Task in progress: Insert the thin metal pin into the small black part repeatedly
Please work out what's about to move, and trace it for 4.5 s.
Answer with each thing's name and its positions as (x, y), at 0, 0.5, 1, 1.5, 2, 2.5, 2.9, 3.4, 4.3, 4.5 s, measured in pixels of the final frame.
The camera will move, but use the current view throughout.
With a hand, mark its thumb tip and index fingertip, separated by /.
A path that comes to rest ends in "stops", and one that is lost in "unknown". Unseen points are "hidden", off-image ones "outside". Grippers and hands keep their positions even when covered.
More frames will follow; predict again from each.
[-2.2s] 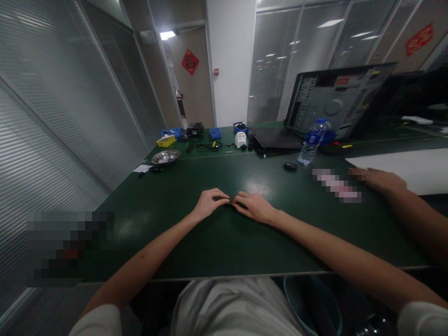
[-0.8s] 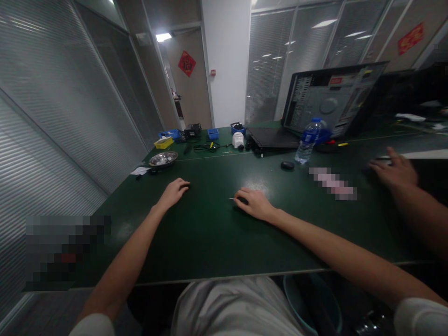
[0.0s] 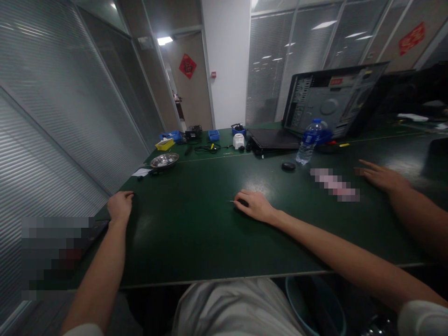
small black part: (131, 195) (133, 196) (205, 198) (222, 204) (223, 205) (224, 206) (225, 208) (224, 207) (159, 190) (134, 196)
left hand: (132, 194)/(132, 193) (132, 196)/(132, 194) (204, 199)/(206, 200) (225, 207)/(226, 202) (226, 208)/(228, 205) (228, 209)/(229, 206) (221, 201)/(224, 200) (226, 210)/(230, 203) (160, 193)/(164, 189) (137, 197)/(139, 194)

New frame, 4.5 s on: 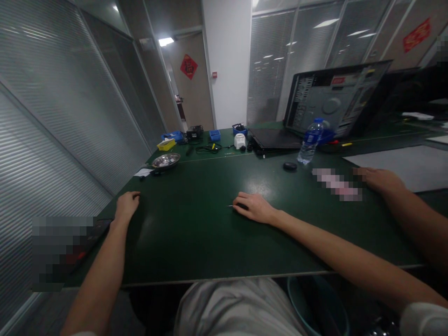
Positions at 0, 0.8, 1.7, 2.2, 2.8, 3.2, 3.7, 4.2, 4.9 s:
small black part: (137, 196) (135, 195) (140, 197) (224, 205) (223, 206) (225, 206) (225, 206) (228, 208) (214, 200)
left hand: (139, 196)/(141, 194) (135, 196)/(138, 194) (141, 195)/(141, 195) (224, 207)/(225, 207) (227, 208)/(230, 205) (228, 210)/(232, 207) (230, 210)/(232, 206) (223, 203)/(226, 200) (215, 201)/(217, 199)

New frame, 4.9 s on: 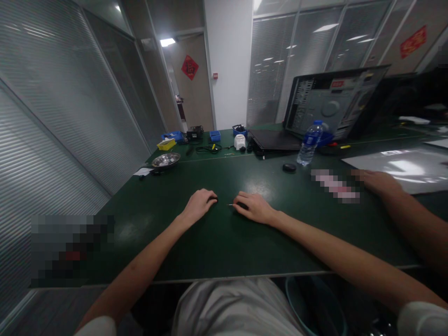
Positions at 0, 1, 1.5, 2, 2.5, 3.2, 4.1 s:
small black part: (214, 200) (140, 193) (138, 194) (138, 194) (148, 193) (223, 207) (225, 207)
left hand: (214, 201)/(216, 199) (140, 193)/(140, 191) (138, 193)/(139, 193) (136, 193)/(137, 194) (150, 192)/(150, 191) (225, 209)/(227, 207) (229, 209)/(231, 208)

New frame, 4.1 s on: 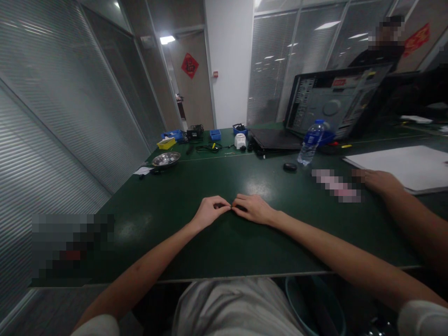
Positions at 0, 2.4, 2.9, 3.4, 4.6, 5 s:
small black part: (225, 206) (142, 193) (140, 193) (145, 194) (225, 209) (225, 209)
left hand: (229, 208)/(231, 208) (142, 194)/(144, 191) (141, 193)/(145, 193) (146, 194)/(148, 194) (231, 212)/(233, 209) (230, 213)/(233, 206)
right hand: (235, 210)/(234, 209) (348, 172)/(343, 166) (346, 175)/(357, 177) (261, 290)/(255, 277) (241, 211)/(240, 211) (241, 211)/(241, 210)

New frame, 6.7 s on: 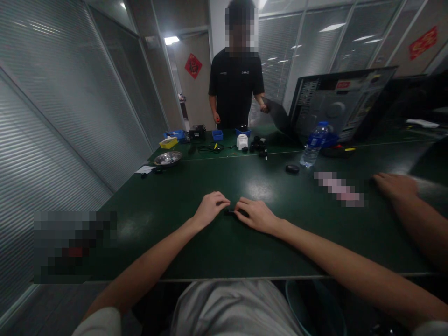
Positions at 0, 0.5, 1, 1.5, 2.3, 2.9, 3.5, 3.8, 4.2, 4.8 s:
small black part: (229, 213) (229, 211) (225, 204) (161, 187) (131, 193) (132, 193) (135, 193) hidden hidden hidden
left hand: (230, 204)/(232, 205) (226, 206)/(233, 205) (228, 208)/(231, 206) (163, 188)/(165, 185) (132, 191)/(132, 190) (131, 192)/(133, 190) (132, 194)/(133, 194) stops

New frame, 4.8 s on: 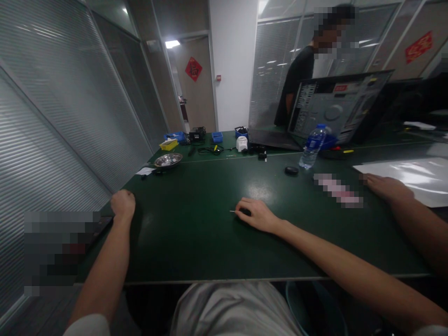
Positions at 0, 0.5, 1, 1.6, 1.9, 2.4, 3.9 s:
small black part: hidden (172, 191) (226, 207) (226, 211) (228, 211) (228, 211) (225, 208)
left hand: (132, 194)/(132, 196) (173, 192)/(175, 192) (231, 213)/(234, 203) (230, 214)/(233, 211) (232, 214)/(235, 211) (231, 213)/(234, 212) (228, 210)/(230, 208)

